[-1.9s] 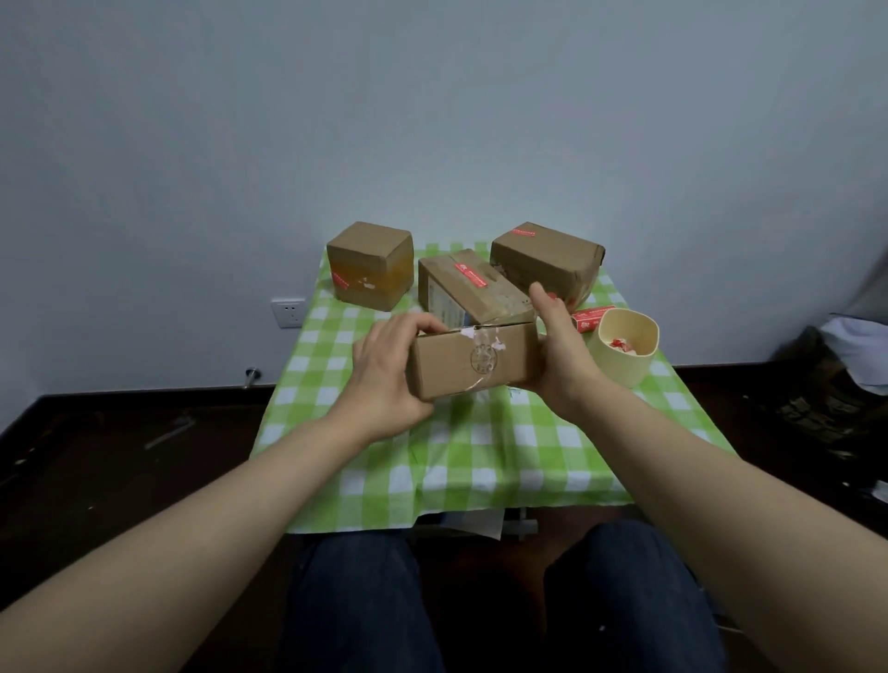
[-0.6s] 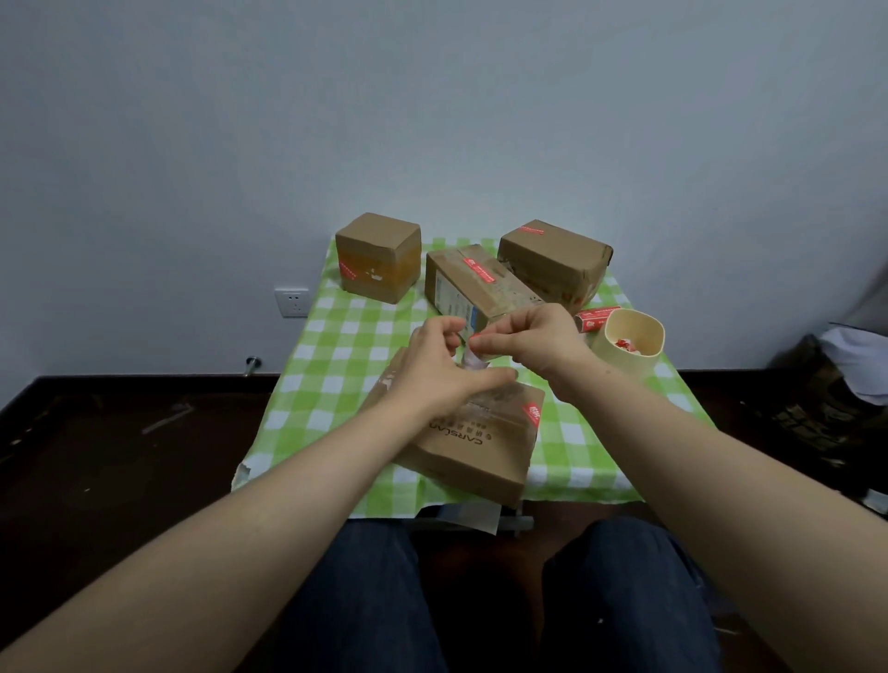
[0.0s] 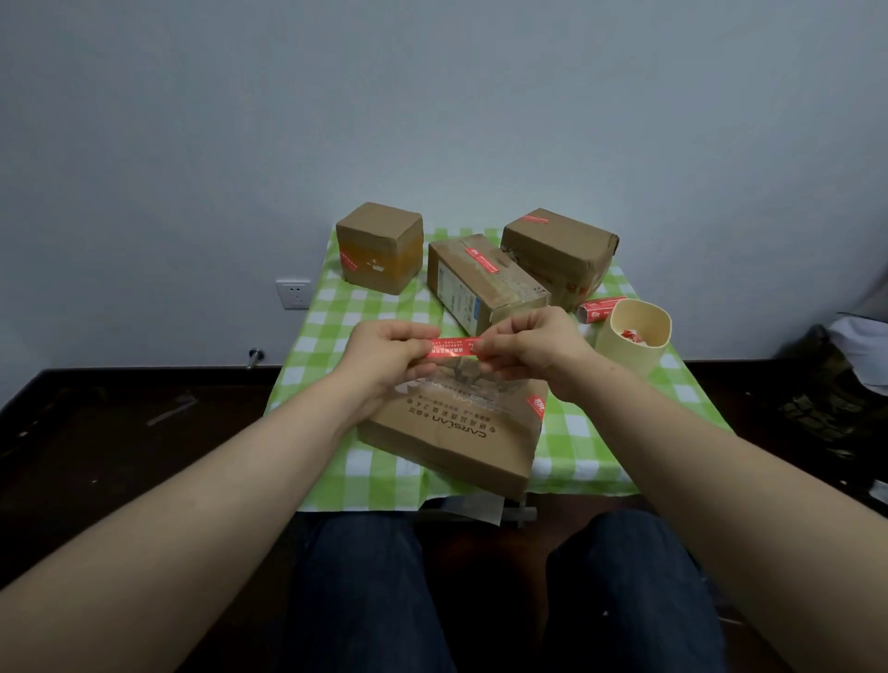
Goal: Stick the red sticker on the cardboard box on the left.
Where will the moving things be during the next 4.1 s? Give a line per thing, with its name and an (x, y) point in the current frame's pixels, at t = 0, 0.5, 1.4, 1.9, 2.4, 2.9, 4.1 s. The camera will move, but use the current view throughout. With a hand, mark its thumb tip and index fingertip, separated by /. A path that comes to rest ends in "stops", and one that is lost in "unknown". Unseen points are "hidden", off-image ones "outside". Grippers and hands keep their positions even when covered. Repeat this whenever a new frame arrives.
red sticker strip: (452, 347) (442, 355) (419, 355) (415, 370) (415, 376) stops
left hand: (429, 347)/(440, 335) (412, 360)/(413, 337) (393, 347)/(396, 345) (394, 364)/(389, 353) (403, 366)/(391, 356) stops
right hand: (477, 350)/(481, 350) (470, 360)/(470, 356) (443, 368)/(446, 369) (440, 383)/(458, 360) (429, 374)/(443, 356) (424, 375)/(440, 357) (462, 402)/(425, 378)

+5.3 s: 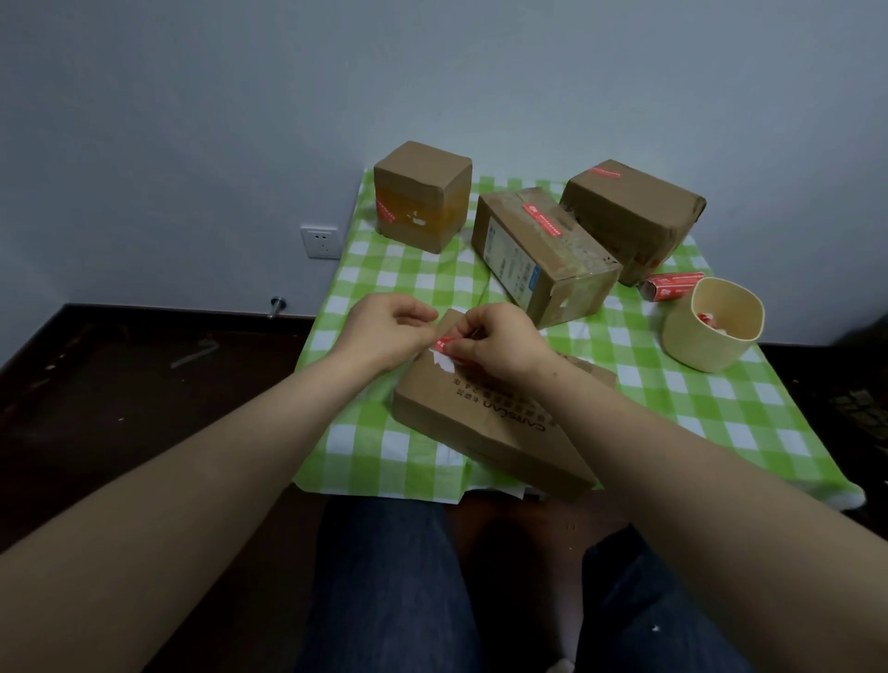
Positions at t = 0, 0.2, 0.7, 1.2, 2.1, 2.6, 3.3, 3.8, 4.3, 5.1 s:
left hand: (429, 334)/(434, 315) (446, 346)/(445, 324) (449, 349)/(441, 340) (450, 355)/(437, 343) (446, 353)/(443, 317) (448, 346)/(440, 334) (445, 357)/(430, 345) (437, 322)/(437, 323) (450, 339)/(449, 337) (445, 336)/(437, 337)
right hand: (440, 344)/(449, 351) (441, 348)/(447, 352) (450, 348)/(445, 347) (453, 348)/(446, 347) (450, 349)/(447, 352) (451, 351)/(452, 352) (457, 347)/(450, 350) (443, 349)/(453, 356) (456, 356)/(453, 352) (461, 351)/(468, 318)

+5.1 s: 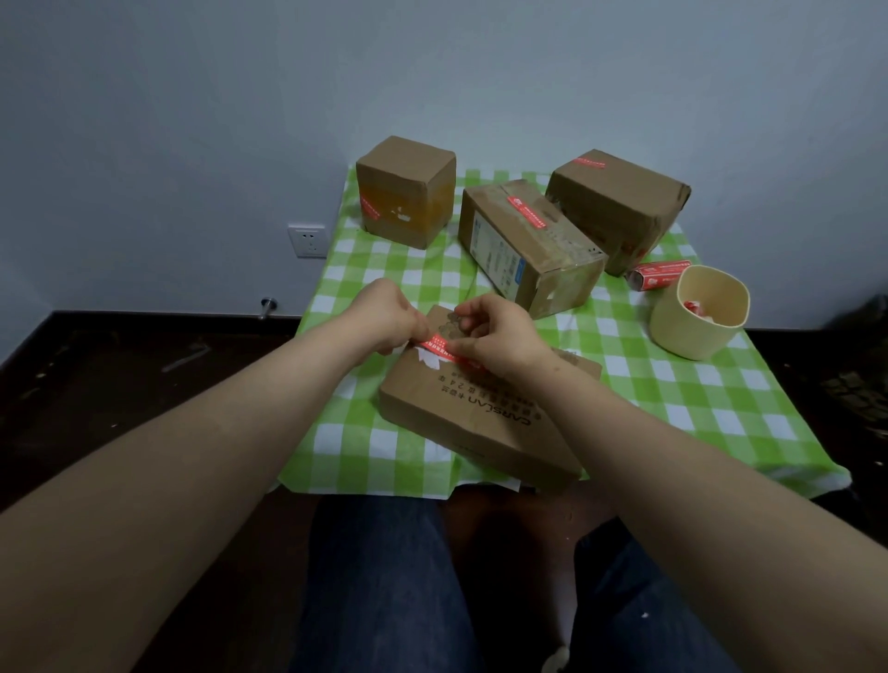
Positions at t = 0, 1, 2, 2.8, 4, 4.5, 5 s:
left hand: (431, 332)/(423, 333) (429, 340)/(444, 311) (431, 388)/(451, 322) (443, 388)/(456, 330) (450, 391)/(458, 331) (447, 385)/(445, 324) (530, 478)/(557, 351)
right hand: (447, 346)/(453, 314) (453, 348)/(451, 320) (455, 388)/(464, 337) (430, 443)/(460, 339) (418, 451)/(463, 340) (423, 443)/(466, 337) (601, 387)/(588, 364)

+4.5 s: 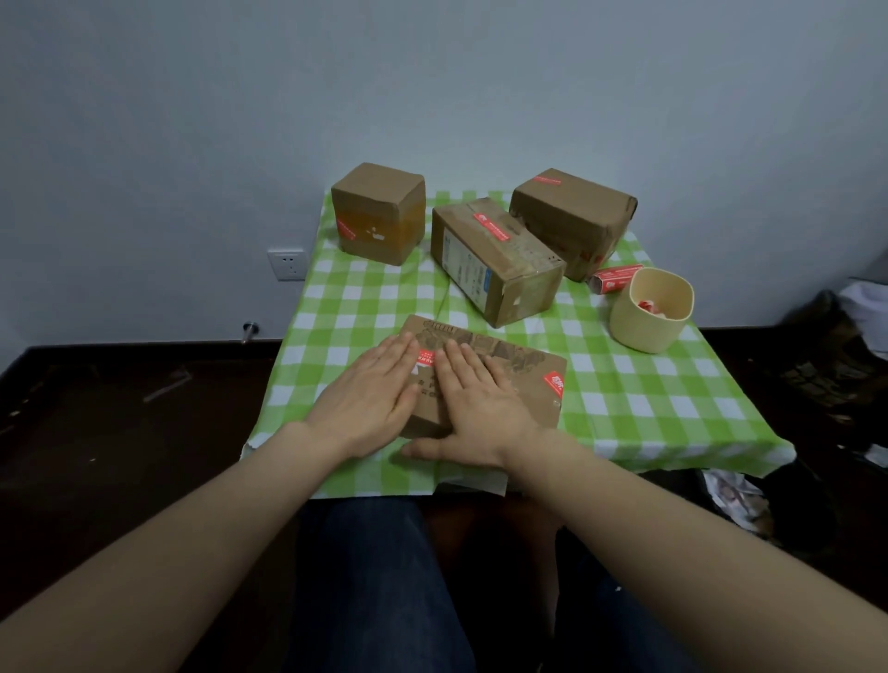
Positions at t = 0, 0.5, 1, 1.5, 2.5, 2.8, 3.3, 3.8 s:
left hand: (422, 383)/(419, 330) (503, 466)/(521, 348) (519, 477)/(536, 345) stops
right hand: (403, 439)/(439, 341) (564, 380)/(553, 361) (556, 380)/(547, 372) (552, 379)/(547, 371) (548, 373)/(550, 365) (546, 380)/(556, 367) (550, 382)/(539, 368) (554, 378)/(551, 372)

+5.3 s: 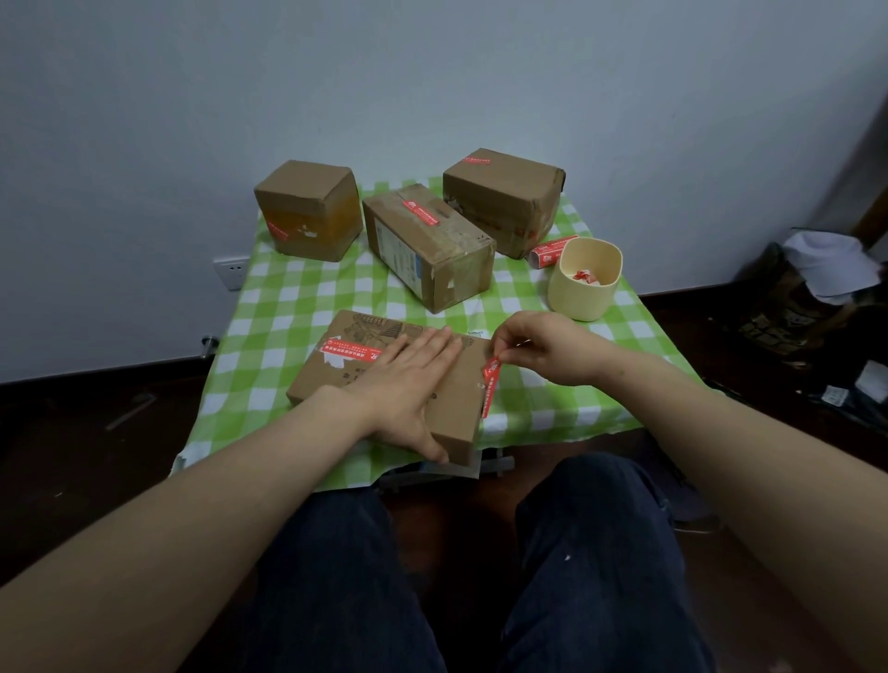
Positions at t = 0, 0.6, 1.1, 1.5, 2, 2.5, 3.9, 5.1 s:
flat cardboard box with shipping label: (395, 384) (395, 384) (423, 265) (402, 308) (414, 289) (407, 287) (350, 290) (379, 252)
red sticker strip: (490, 383) (487, 371) (437, 225) (374, 227) (396, 208) (380, 191) (452, 174) (470, 190)
left hand: (453, 458)/(463, 327) (449, 480)/(455, 350) (416, 323)/(388, 200) (395, 297)/(355, 193) (426, 275)/(398, 212) (419, 264)/(401, 210) (266, 278)/(281, 295) (336, 308)/(324, 236)
right hand: (498, 354)/(496, 354) (491, 364)/(490, 355) (449, 209)/(464, 204) (369, 195)/(374, 188) (397, 177)/(396, 171) (385, 154)/(380, 149) (438, 209)/(479, 165) (453, 220)/(476, 182)

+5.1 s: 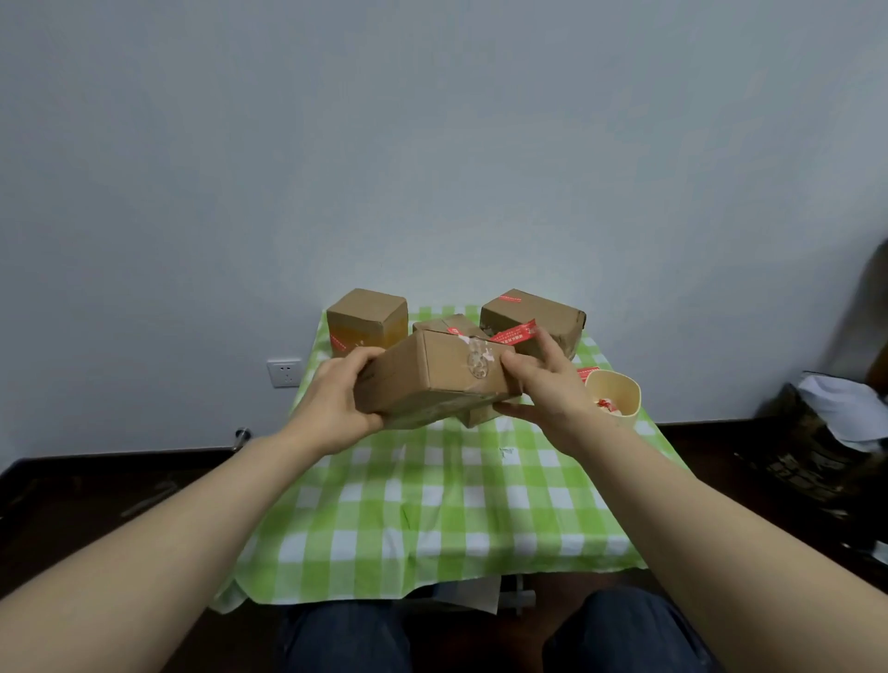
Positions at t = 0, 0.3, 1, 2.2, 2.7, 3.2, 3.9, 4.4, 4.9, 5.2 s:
flat cardboard box with shipping label: (437, 376) (437, 384) (427, 458) (425, 491) stops
red sticker strip: (513, 333) (512, 324) (506, 417) (462, 485) (452, 498) (452, 533) (439, 527) (442, 514) stops
left hand: (397, 419)/(395, 360) (401, 417)/(390, 353) (405, 544)/(405, 451) (430, 496)/(443, 482) (429, 501)/(424, 497) (432, 540)/(428, 529) (415, 519)/(415, 507) (428, 489)/(421, 471) (434, 482)/(434, 462) (436, 484)/(437, 465)
right hand: (499, 355)/(517, 326) (495, 366)/(530, 310) (499, 467)/(521, 397) (482, 473)/(493, 486) (475, 492)/(488, 498) (475, 530)/(480, 528) (467, 537)/(482, 540) (454, 550)/(461, 553) (433, 547)/(434, 558) (433, 549)/(437, 561)

